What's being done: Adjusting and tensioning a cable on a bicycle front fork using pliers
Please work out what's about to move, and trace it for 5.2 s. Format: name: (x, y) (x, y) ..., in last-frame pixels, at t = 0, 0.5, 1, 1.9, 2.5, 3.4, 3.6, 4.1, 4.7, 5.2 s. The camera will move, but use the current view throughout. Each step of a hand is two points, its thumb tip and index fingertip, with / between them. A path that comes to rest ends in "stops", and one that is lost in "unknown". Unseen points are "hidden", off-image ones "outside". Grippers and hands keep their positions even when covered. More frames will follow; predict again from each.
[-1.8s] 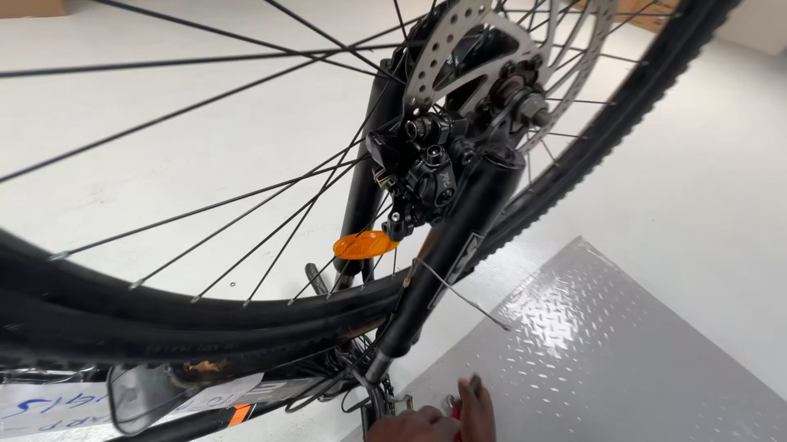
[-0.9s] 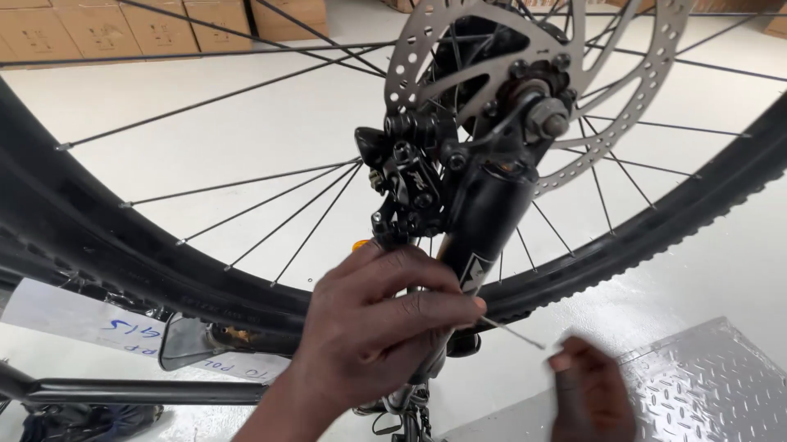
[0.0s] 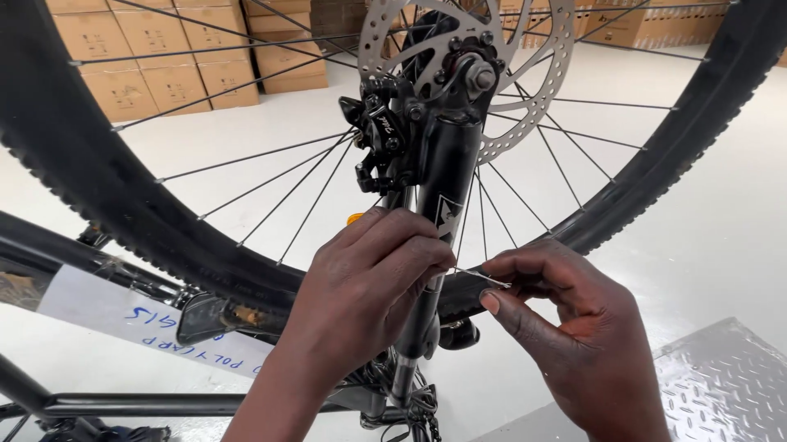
thin steel brake cable: (471, 273) (464, 276) (464, 279) (462, 288) (469, 292) (489, 283) (501, 277) (489, 270) (482, 278) (470, 291)
left hand: (437, 255)/(446, 261) (438, 256)/(438, 269) (438, 259)/(444, 274) (444, 276)/(447, 286) (461, 291)/(453, 298) (489, 283)/(480, 295) (491, 290)/(501, 284) (457, 291)/(494, 277) (453, 283)/(472, 282) (459, 292)/(464, 301)
right hand: (488, 298)/(487, 276) (480, 296)/(472, 281) (490, 295)/(476, 291) (488, 301)/(482, 300) (480, 304)/(484, 291) (510, 281)/(513, 293) (521, 278)/(521, 290) (507, 278)/(505, 284) (495, 292)/(495, 279) (490, 304)/(486, 300)

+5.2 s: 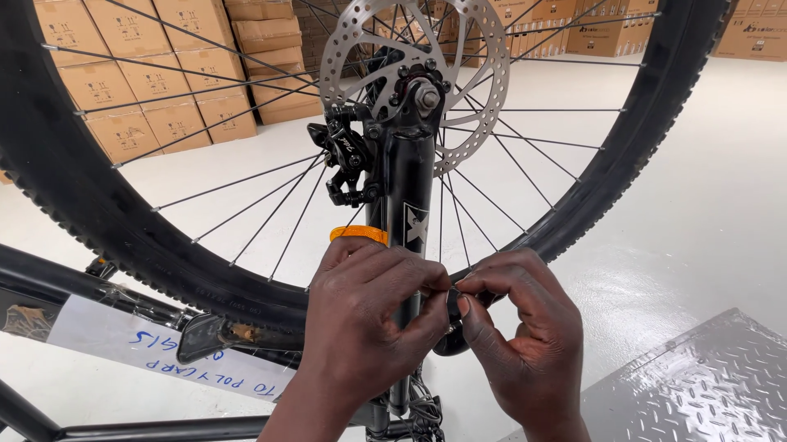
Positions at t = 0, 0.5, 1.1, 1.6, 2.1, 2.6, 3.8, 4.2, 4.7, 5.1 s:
thin steel brake cable: (454, 289) (453, 301) (452, 342) (454, 320) (455, 322) (460, 335) (468, 290) (477, 282) (462, 300) (469, 299)
left hand: (436, 286)/(440, 293) (428, 299)/(439, 302) (435, 337)/(439, 333) (444, 320)/(438, 320) (446, 318)/(443, 319) (446, 333)/(447, 327) (459, 297)/(454, 304) (444, 308)/(473, 290) (448, 300)/(446, 302) (445, 294)/(438, 297)
right hand: (467, 296)/(463, 292) (464, 307)/(463, 307) (460, 342)/(455, 340) (468, 324)/(464, 317) (473, 322)/(468, 321) (474, 332)/(466, 332) (482, 292)/(483, 300) (491, 276)/(487, 291) (477, 306)/(470, 303) (511, 311)/(493, 308)

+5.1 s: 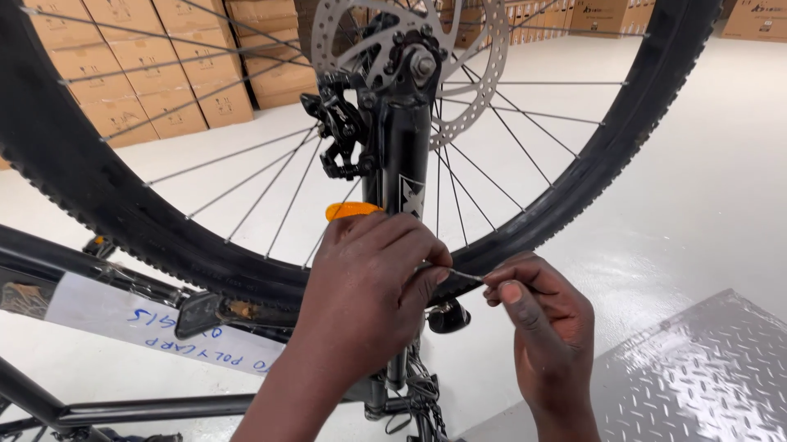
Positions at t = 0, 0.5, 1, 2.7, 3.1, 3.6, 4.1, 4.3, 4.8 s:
thin steel brake cable: (465, 275) (455, 253) (463, 260) (424, 264) (427, 270) (430, 277) (430, 269) (425, 270) (392, 283)
red-handled pliers: hidden outside outside hidden (433, 353) (436, 342) (432, 327) (422, 325) (392, 340)
left hand: (441, 270)/(433, 272) (440, 261)/(438, 266) (436, 261)/(440, 265) (415, 267)/(415, 264) (410, 270)/(417, 267) (410, 280)/(416, 278) (412, 280)/(412, 278) (408, 279)/(409, 276) (385, 287)/(387, 284)
right hand: (507, 287)/(490, 285) outside outside unknown

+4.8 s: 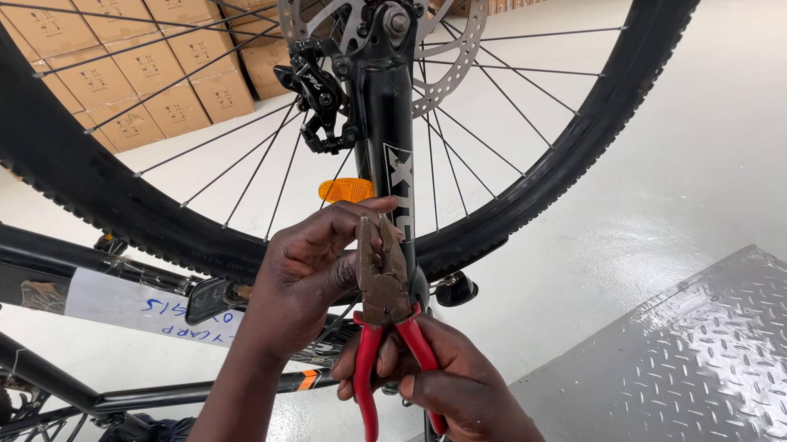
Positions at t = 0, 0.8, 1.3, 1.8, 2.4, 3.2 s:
thin steel brake cable: (379, 250) (381, 254) (385, 253) (393, 260) (369, 226) (367, 229)
red-handled pliers: (386, 309) (390, 307) (390, 308) (393, 318) (376, 322) (366, 314)
left hand: (371, 255)/(376, 252) (373, 254)/(377, 251) (373, 257)/(379, 249) (380, 265)/(378, 261) (390, 373)/(416, 348) (405, 348)/(387, 370)
right hand: (404, 389)/(389, 366) (396, 376)/(402, 367) (386, 367)/(387, 348) (340, 418)/(352, 379) (326, 397)/(342, 380) (358, 414)/(355, 415)

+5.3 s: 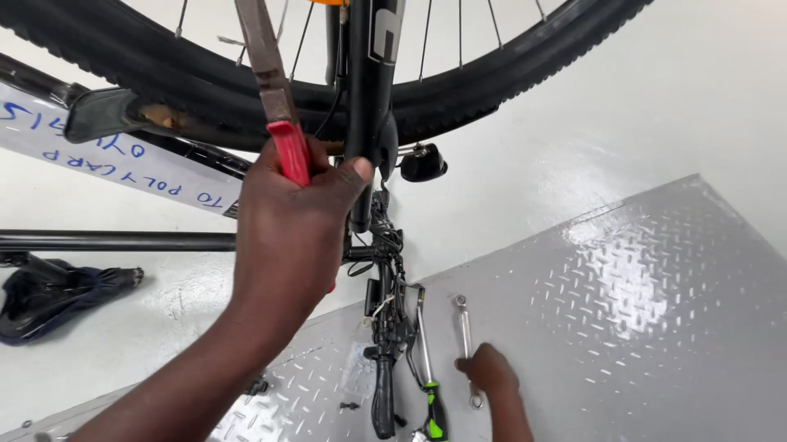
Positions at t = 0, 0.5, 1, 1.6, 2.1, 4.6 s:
thin steel brake cable: (234, 43) (229, 17) (239, 27) (215, 18) hidden outside
red-handled pliers: (278, 110) (268, 92) (275, 96) (253, 82) (272, 125) hidden
silver wrench: (467, 346) (467, 346) (411, 196) hidden hidden hidden
left hand: (362, 164)/(324, 178) (339, 136)/(289, 166) (303, 189)/(294, 183) (274, 186)/(300, 171) (273, 206)/(293, 210) (306, 232)/(331, 186)

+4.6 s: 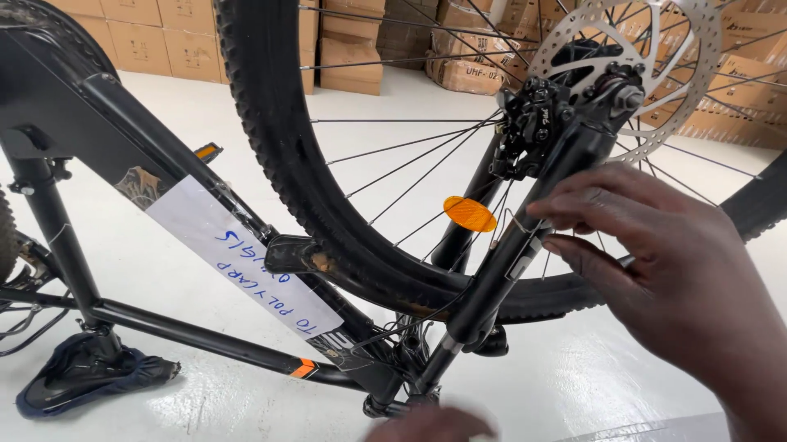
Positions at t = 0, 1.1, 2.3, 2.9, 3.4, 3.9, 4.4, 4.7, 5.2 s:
thin steel brake cable: (521, 223) (577, 212) (586, 219) (583, 225) (591, 237) (578, 237) (576, 239) (582, 246) (586, 251)
left hand: (457, 393)/(497, 366) (559, 222)/(566, 219) (576, 228)/(584, 229) (566, 233)/(572, 235) (572, 240)/(578, 233) (560, 235)/(574, 222) (556, 240)/(566, 237) (560, 251)/(571, 248) (573, 255)/(575, 250)
right hand: (553, 235)/(535, 217) (594, 202)/(595, 202) (595, 210)/(608, 232) (592, 227)/(602, 226) (607, 236)/(611, 224) (599, 243)/(610, 231) (598, 248)/(609, 234) (596, 242)/(609, 231) (608, 241)/(615, 229)

